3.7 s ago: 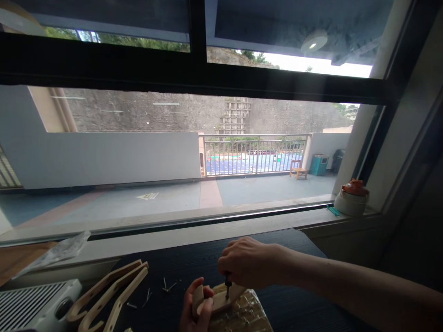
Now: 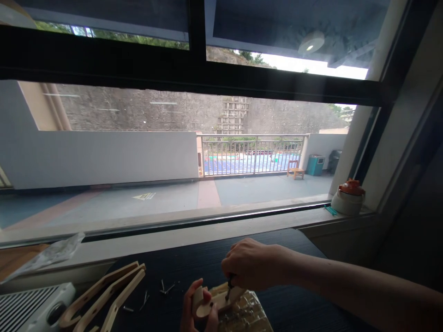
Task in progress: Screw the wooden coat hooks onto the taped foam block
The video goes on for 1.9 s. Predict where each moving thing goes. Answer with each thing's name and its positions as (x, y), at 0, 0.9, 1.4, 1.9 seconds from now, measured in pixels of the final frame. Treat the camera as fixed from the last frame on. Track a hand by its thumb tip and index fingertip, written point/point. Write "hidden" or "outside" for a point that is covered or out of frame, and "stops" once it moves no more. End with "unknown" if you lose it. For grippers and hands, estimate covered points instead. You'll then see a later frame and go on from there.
small black-handled screwdriver: (230, 282) (229, 276) (227, 286) (235, 261)
right hand: (234, 281)/(233, 281) (230, 276)/(234, 274) (231, 283)/(231, 283) (234, 263)/(237, 266)

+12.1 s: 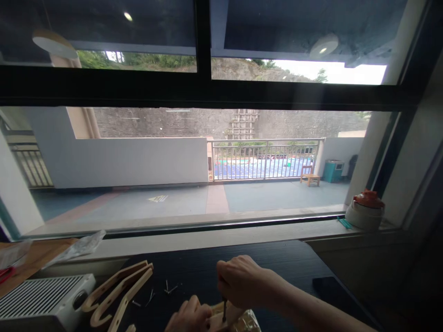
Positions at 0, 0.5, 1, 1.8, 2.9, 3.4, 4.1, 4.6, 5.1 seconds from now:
right hand: (222, 283)/(225, 283) (230, 298)/(228, 297) (231, 288)/(235, 287) (224, 294)/(226, 296) (233, 293)/(230, 298) (232, 300)/(226, 301) (232, 299)/(230, 300) (232, 296)/(226, 293) (228, 291)/(229, 290)

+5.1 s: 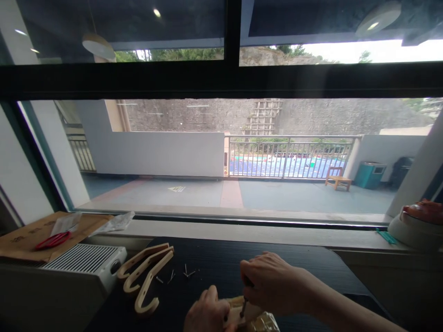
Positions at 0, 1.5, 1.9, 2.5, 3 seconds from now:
small black-handled screwdriver: (246, 295) (246, 297) (246, 295) (243, 299) (262, 274)
right hand: (249, 287)/(249, 287) (243, 291)/(246, 286) (242, 283)/(247, 286) (245, 291)/(243, 288) (264, 273)/(263, 272)

